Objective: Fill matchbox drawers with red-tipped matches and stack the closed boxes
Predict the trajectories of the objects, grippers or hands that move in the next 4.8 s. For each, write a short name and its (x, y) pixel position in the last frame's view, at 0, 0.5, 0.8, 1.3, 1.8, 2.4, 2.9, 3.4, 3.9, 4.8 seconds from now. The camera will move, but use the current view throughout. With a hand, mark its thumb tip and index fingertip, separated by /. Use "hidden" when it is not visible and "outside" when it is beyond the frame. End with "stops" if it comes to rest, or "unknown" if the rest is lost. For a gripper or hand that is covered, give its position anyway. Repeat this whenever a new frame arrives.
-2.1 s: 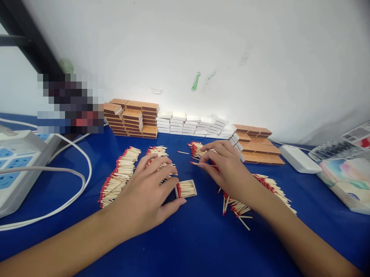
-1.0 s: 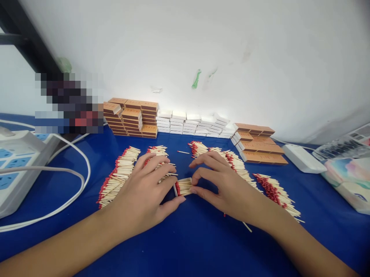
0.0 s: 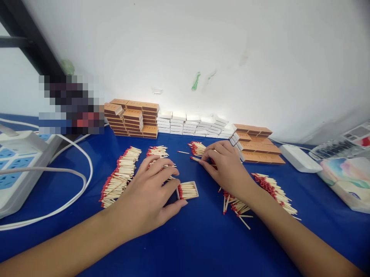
pinch of red-tipped matches: (197, 159) (196, 163) (196, 163) (194, 167) (194, 169) (185, 183) hidden hidden hidden hidden
pinch of red-tipped matches: hidden hidden hidden hidden hidden hidden (197, 159) (196, 162) (190, 178) (186, 186)
right hand: (202, 159)/(204, 162) (202, 164)/(204, 165) (200, 163)/(202, 165) (199, 167)/(201, 170) (199, 167)/(201, 170) (193, 184)/(194, 188) (204, 163)/(203, 163) (202, 162)/(204, 164) (200, 174)/(201, 180) (193, 184)/(194, 189)

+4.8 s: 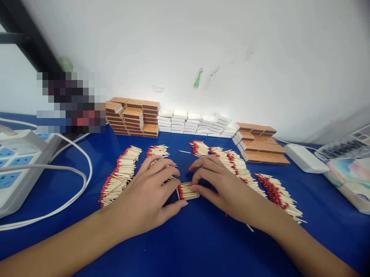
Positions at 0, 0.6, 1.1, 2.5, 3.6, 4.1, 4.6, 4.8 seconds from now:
pinch of red-tipped matches: hidden (200, 156) (198, 156) (186, 183) hidden hidden hidden hidden
right hand: (194, 184)/(195, 189) (207, 160)/(205, 159) (204, 158)/(203, 158) (192, 183)/(192, 189) (193, 185)/(186, 188) (195, 189)/(183, 194) (193, 191)/(182, 195) (193, 189)/(180, 192)

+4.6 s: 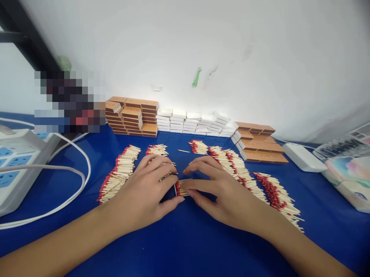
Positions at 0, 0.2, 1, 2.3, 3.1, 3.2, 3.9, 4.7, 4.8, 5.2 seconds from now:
white matchbox drawer: (183, 188) (183, 187) (184, 186) (195, 163) (196, 161) (195, 162) (200, 167) (203, 163) (205, 164) (201, 176)
orange matchbox sleeve: (113, 106) (113, 106) (113, 106) (113, 106) (107, 102) (106, 104) (162, 165) (177, 208) (180, 193) (175, 174)
left hand: (184, 194)/(179, 186) (184, 194)/(180, 185) (181, 192)/(175, 183) (139, 114)/(120, 112) (123, 96)/(92, 87) (120, 102)/(91, 97) (172, 167)/(172, 154) (181, 226)/(180, 201) (186, 211)/(181, 186) (186, 192)/(175, 169)
right hand: (191, 190)/(181, 194) (191, 188)/(178, 191) (205, 166)/(202, 165) (201, 173)/(205, 168) (201, 173)/(207, 168) (201, 174)/(205, 167) (206, 176)/(208, 171) (209, 171)/(213, 169) (211, 172)/(214, 170) (208, 185)/(207, 177)

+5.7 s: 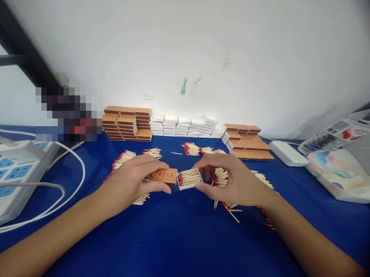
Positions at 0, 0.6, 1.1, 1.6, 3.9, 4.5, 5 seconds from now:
white matchbox drawer: (190, 178) (189, 172) (188, 173) (183, 175) hidden hidden hidden
orange matchbox sleeve: (165, 176) (166, 174) (167, 175) (168, 175) hidden (256, 135) (250, 135)
left hand: (174, 191)/(169, 169) (176, 189)/(167, 170) (176, 191)/(169, 170) (175, 190)/(170, 167) (175, 194)/(178, 187) (176, 196)/(179, 190) (170, 187)/(175, 189)
right hand: (195, 187)/(194, 176) (194, 179)/(192, 170) (193, 182)/(192, 171) (183, 186)/(176, 166) unknown

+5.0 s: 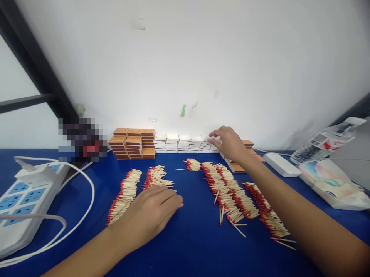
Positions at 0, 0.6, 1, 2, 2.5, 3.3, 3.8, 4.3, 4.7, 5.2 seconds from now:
white matchbox drawer: (213, 139) (185, 195) (188, 194) (184, 205) (183, 206) (184, 205) (185, 205) (184, 205) (183, 198) (184, 200)
pinch of red-tipped matches: hidden hidden hidden hidden hidden (196, 182) (194, 186) (195, 185) (186, 191) (186, 205)
left hand: (179, 203)/(183, 205) (180, 206)/(177, 187) (182, 208)/(185, 188) (184, 216)/(180, 215) (184, 211)/(183, 198) (180, 209)/(179, 200) (181, 210)/(179, 201) (178, 211)/(177, 201) (179, 203)/(176, 195) (180, 206)/(177, 198)
right hand: (209, 138)/(208, 138) (188, 197)/(191, 199) (193, 163)/(193, 161) (182, 169)/(184, 171) (186, 172)/(187, 176) (201, 179)/(202, 182) (198, 182)/(198, 186) (198, 181)/(199, 186) (191, 186)/(190, 192) (200, 177)/(198, 181)

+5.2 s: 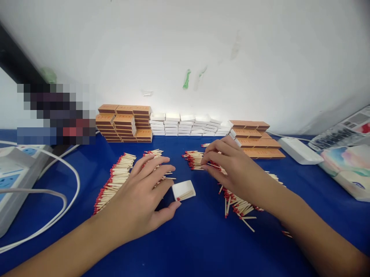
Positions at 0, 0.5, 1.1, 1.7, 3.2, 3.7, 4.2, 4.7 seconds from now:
pinch of red-tipped matches: (198, 167) (197, 171) (185, 195) hidden hidden hidden hidden hidden
pinch of red-tipped matches: hidden hidden hidden (199, 168) (185, 193) (185, 193) hidden hidden
pinch of red-tipped matches: hidden hidden hidden hidden (197, 165) (199, 166) (187, 184) (183, 189)
right hand: (203, 164)/(201, 168) (202, 168)/(203, 173) (193, 180)/(193, 184) (202, 166)/(199, 168) (204, 164)/(203, 168) (204, 165)/(205, 170) (193, 183)/(192, 188) (193, 183)/(193, 188)

